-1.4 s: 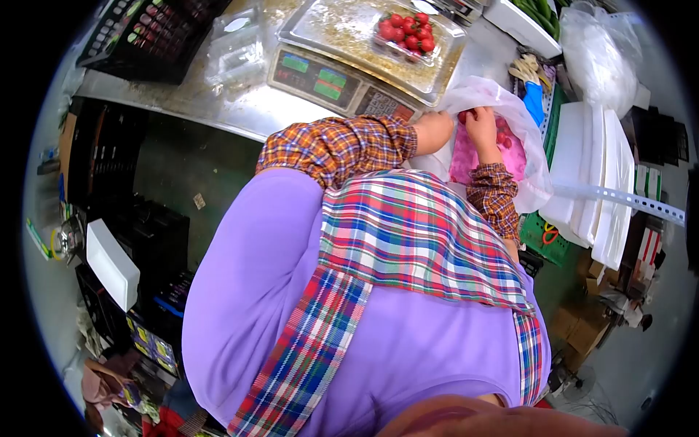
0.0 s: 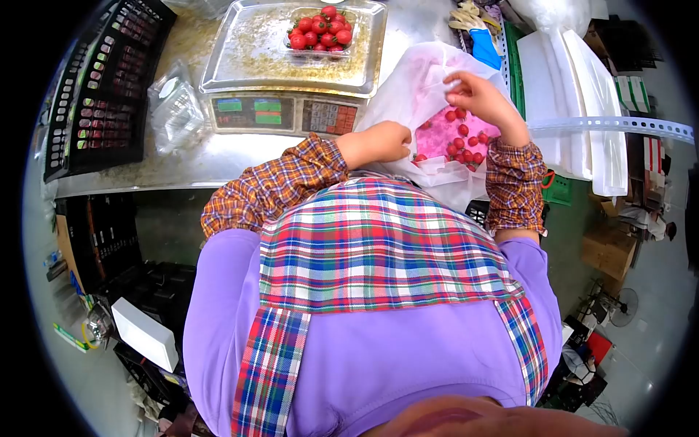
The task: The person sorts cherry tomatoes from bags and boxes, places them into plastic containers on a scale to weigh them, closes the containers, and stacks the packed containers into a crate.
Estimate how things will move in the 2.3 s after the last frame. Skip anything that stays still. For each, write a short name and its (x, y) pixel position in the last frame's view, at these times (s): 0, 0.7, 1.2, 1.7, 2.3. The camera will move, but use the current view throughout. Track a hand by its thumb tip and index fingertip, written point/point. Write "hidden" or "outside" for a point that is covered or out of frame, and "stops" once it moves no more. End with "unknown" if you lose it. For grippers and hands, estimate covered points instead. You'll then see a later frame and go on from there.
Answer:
white translucent plastic bag: (435, 122) (464, 122) stops
red cherry tomato: (455, 86) (376, 20) (377, 21) hidden hidden
left hand: (408, 146)/(409, 138) (332, 40)/(321, 28) (334, 38)/(330, 33) (322, 19)/(319, 15) (187, 23)/(179, 16)
right hand: (447, 95)/(445, 86) (379, 26)/(378, 11) (378, 28)/(377, 15) (365, 11)/(358, 1) outside

